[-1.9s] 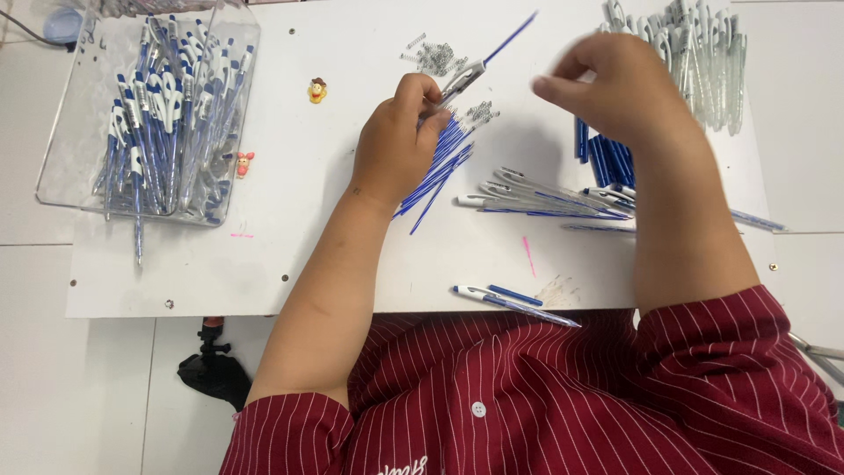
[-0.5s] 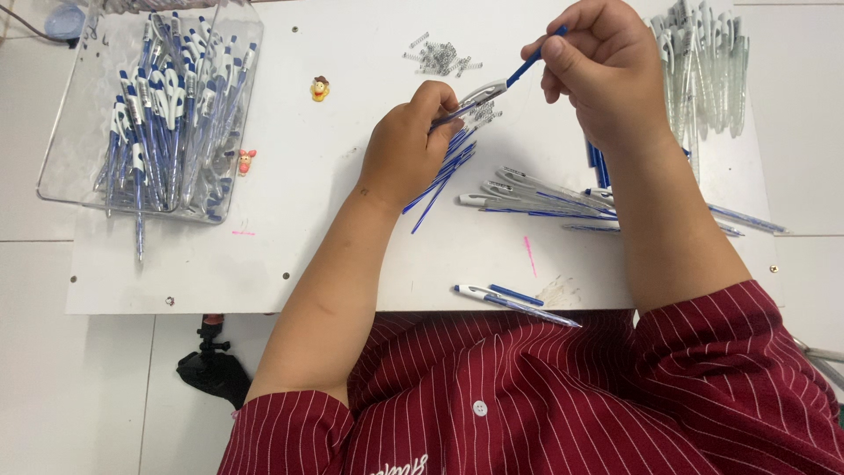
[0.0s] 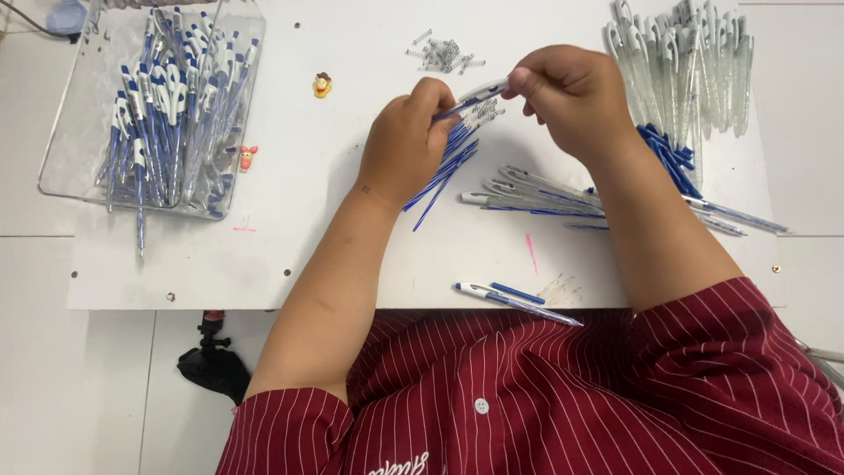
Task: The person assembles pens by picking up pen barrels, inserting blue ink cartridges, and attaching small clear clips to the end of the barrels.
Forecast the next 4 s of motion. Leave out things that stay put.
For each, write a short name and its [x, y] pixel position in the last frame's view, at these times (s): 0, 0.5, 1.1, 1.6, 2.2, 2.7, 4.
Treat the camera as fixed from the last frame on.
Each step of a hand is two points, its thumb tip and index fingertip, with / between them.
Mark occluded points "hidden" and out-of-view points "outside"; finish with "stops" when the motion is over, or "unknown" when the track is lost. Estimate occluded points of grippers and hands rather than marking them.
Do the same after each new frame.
clear pen barrel with white clip: [462, 107] [456, 102] [458, 105] [461, 106] [463, 107] [461, 105] [393, 51]
left hand: [450, 116]/[444, 111] [443, 111]/[439, 106] [443, 117]/[441, 111] [444, 117]/[443, 111] [444, 118]/[443, 113] [447, 118]/[443, 111] [387, 76]/[384, 62]
right hand: [515, 74]/[507, 90] [524, 75]/[518, 80] [521, 76]/[518, 103] [521, 69]/[530, 119] [517, 62]/[531, 127] [522, 77]/[518, 93] outside

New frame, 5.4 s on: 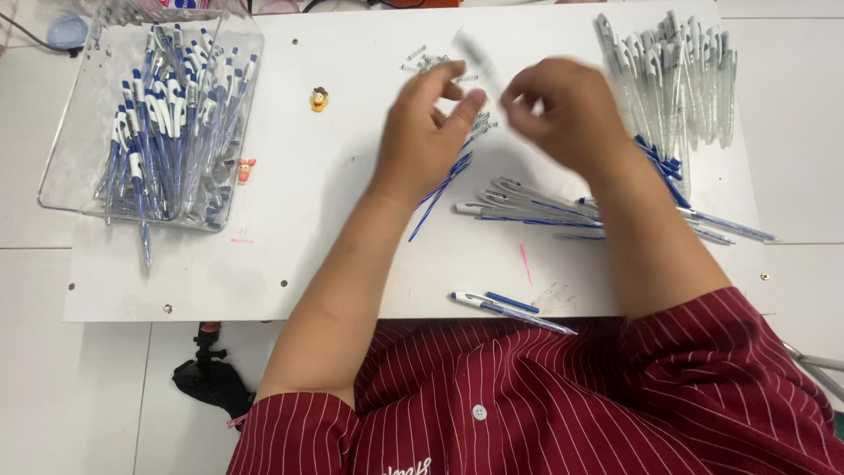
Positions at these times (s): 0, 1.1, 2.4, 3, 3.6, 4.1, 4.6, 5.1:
clear pen barrel with white clip: [491, 77] [438, 107] [441, 122] [443, 122] [434, 104] [427, 98] [451, 110] [463, 120]
small metal spring: hidden hidden [476, 129] [485, 103] hidden hidden hidden hidden
left hand: [477, 97]/[466, 67] [448, 124]/[436, 117] [446, 128]/[434, 138] [448, 127]/[440, 137] [438, 112]/[428, 126] [433, 106]/[422, 124] [457, 116]/[451, 135] [466, 126]/[451, 140]
right hand: [512, 106]/[507, 105] [498, 118]/[501, 116] [494, 131]/[488, 125] [506, 112]/[498, 112] [455, 183]/[441, 174] [464, 147]/[458, 154] [527, 74]/[535, 69] [512, 84]/[511, 76]

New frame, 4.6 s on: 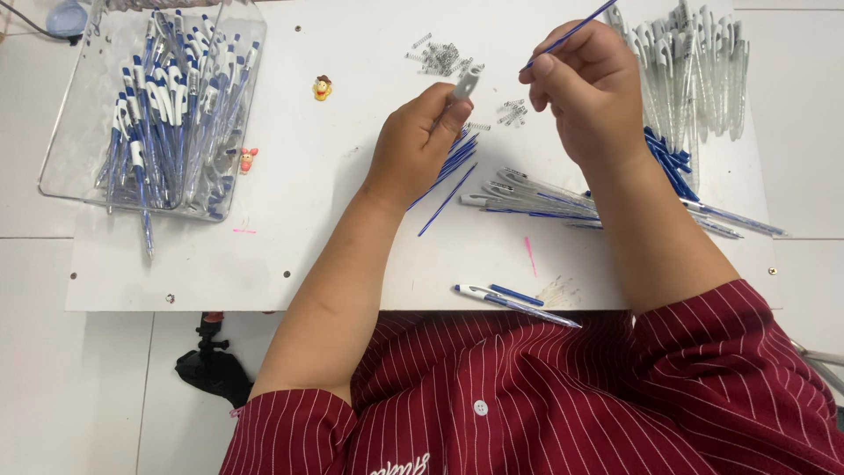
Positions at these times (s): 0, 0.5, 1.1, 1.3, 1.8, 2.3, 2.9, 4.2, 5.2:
clear pen barrel with white clip: [458, 98] [469, 109] [471, 110] [473, 110] [452, 96] [468, 100] stops
thin blue ink cartridge: [570, 34] [576, 39] [555, 54] [540, 71] hidden hidden hidden hidden hidden
blue pen plunger: [591, 138] [591, 138] [591, 138] [591, 138] [591, 138] [550, 100] [539, 52] [513, 80] [509, 77]
left hand: [464, 104]/[458, 124] [473, 114]/[457, 129] [474, 117]/[455, 134] [477, 116]/[453, 135] [453, 108]/[431, 127] [457, 105]/[449, 136] [466, 113]/[469, 97] [456, 115]/[459, 121] [452, 113]/[452, 118]
right hand: [536, 61]/[544, 56] [520, 72]/[520, 63] [504, 89]/[497, 90] [507, 84]/[496, 86] [585, 110]/[621, 126] [548, 80]/[547, 91] [567, 33]/[568, 22] [522, 71]/[524, 84] [522, 74]/[507, 76]

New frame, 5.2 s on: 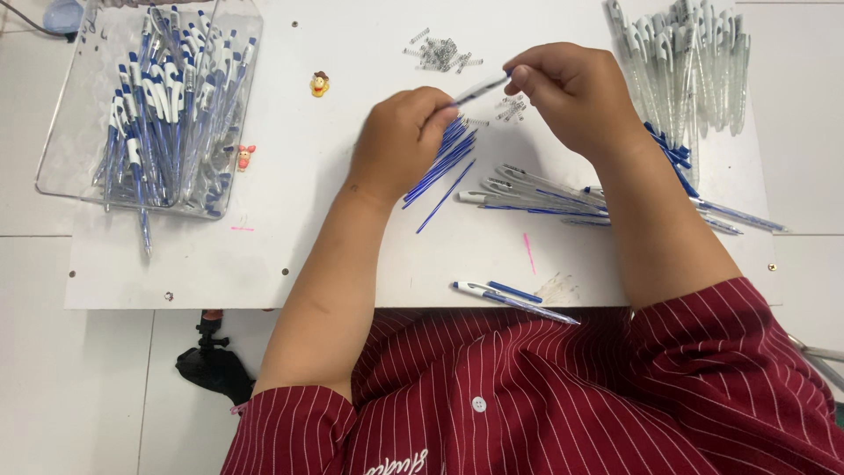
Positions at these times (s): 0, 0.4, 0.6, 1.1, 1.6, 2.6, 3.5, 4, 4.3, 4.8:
clear pen barrel with white clip: [462, 99] [105, 62] hidden hidden hidden hidden hidden hidden hidden hidden
clear pen with white clip: [514, 302] [514, 302] [514, 302] [517, 305] [495, 231] [463, 143] [457, 97] [434, 107] [441, 119] [466, 138]
blue pen plunger: hidden hidden hidden hidden hidden hidden [411, 55] [376, 46] [407, 56] [494, 80]
left hand: [451, 110]/[450, 115] [109, 70]/[103, 65] [108, 100]/[102, 107] [480, 309]/[476, 272] [458, 239]/[444, 235] [415, 142]/[438, 140] [439, 81]/[452, 66] [400, 72]/[427, 71] [422, 89]/[449, 91] [463, 118]/[486, 123]
right hand: [520, 71]/[506, 73] [546, 61]/[540, 62] [545, 65]/[543, 77] [523, 75]/[524, 84] [529, 79]/[530, 86] [479, 154]/[485, 147] [464, 144]/[456, 139] [496, 90]/[472, 114] [500, 81]/[489, 95] [491, 100]/[488, 95]

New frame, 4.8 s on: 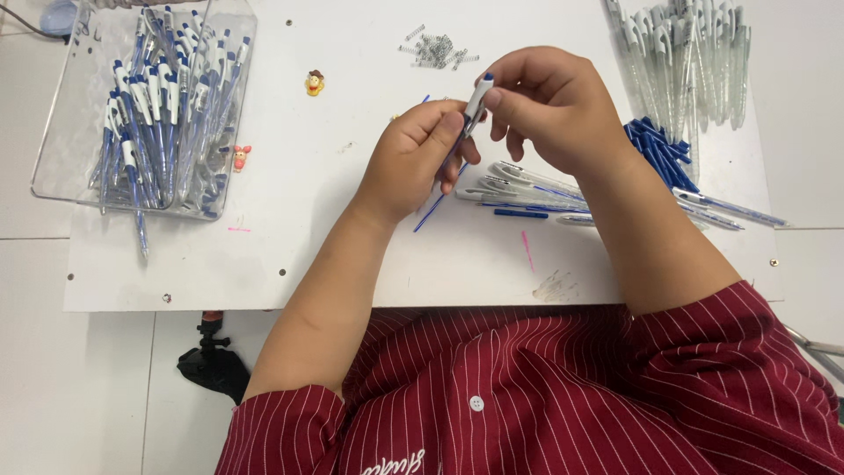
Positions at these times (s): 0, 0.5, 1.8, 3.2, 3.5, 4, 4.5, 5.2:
clear pen with white clip: [460, 137] [435, 104] [413, 94] [459, 136] [464, 144] [466, 144] [434, 169] [438, 172]
thin blue ink cartridge: [440, 197] [440, 197] [470, 113] [540, 58] [552, 58] [557, 56] [499, 78] [506, 92]
blue pen plunger: [488, 78] [454, 40] [425, 25] [497, 80] [503, 86] [507, 81] [458, 112] hidden
left hand: [457, 117]/[481, 121] [426, 96]/[452, 90] [407, 104]/[440, 74] [456, 128]/[489, 136] [462, 131]/[482, 151] [464, 130]/[486, 152] [451, 116]/[467, 114] [462, 123]/[458, 145]
right hand: [485, 98]/[482, 93] [477, 138]/[476, 135] [493, 125]/[476, 120] [502, 82]/[499, 80] [508, 89]/[510, 86] [517, 73]/[518, 75] [486, 92]/[466, 94] [472, 119]/[468, 116]

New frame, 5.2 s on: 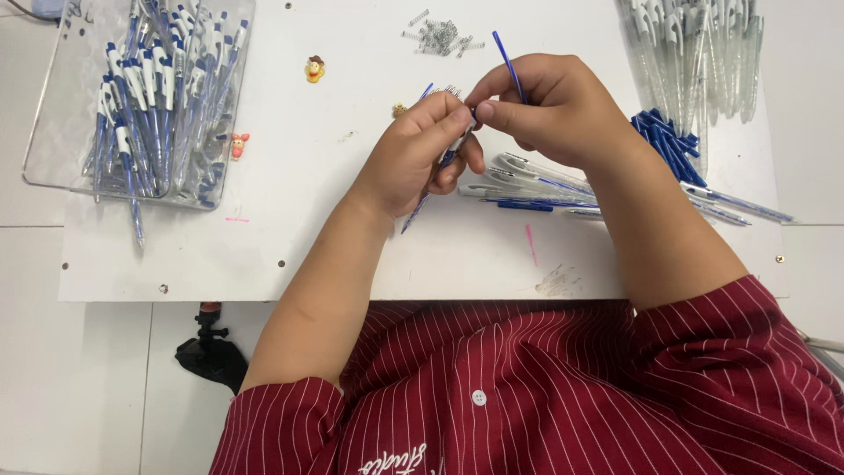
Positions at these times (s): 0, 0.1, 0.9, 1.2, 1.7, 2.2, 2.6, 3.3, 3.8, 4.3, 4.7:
clear pen with white clip: [442, 162] [443, 161] [460, 133] [460, 125] [455, 122] [422, 120] [425, 120] [431, 119] [383, 97] [418, 95] [424, 98]
thin blue ink cartridge: [514, 79] [515, 79] [549, 43] [537, 51] [592, 13] [532, 84] [543, 96] [524, 119] hidden hidden hidden
blue pen plunger: hidden hidden [506, 74] [513, 68] [526, 57] [518, 136] [528, 136] [533, 145] hidden hidden hidden
thin blue ink cartridge: hidden hidden hidden hidden hidden hidden hidden [474, 142] [507, 153] stops
left hand: [468, 111]/[463, 134] [469, 111]/[473, 130] [469, 143]/[493, 129] [463, 140]/[482, 129] [452, 138]/[475, 127] [420, 123]/[438, 108] [389, 116]/[431, 121] [411, 107]/[438, 128] [360, 103]/[394, 96] [412, 103]/[424, 85] [415, 109]/[432, 89]
right hand: [478, 108]/[474, 104] [483, 106]/[482, 110] [508, 69]/[509, 73] [515, 74]/[526, 81] [569, 28]/[558, 35] [536, 104]/[541, 114] [548, 112]/[552, 117] [531, 113]/[525, 89] [526, 136]/[519, 142] [498, 87]/[496, 87] [507, 70]/[493, 87]

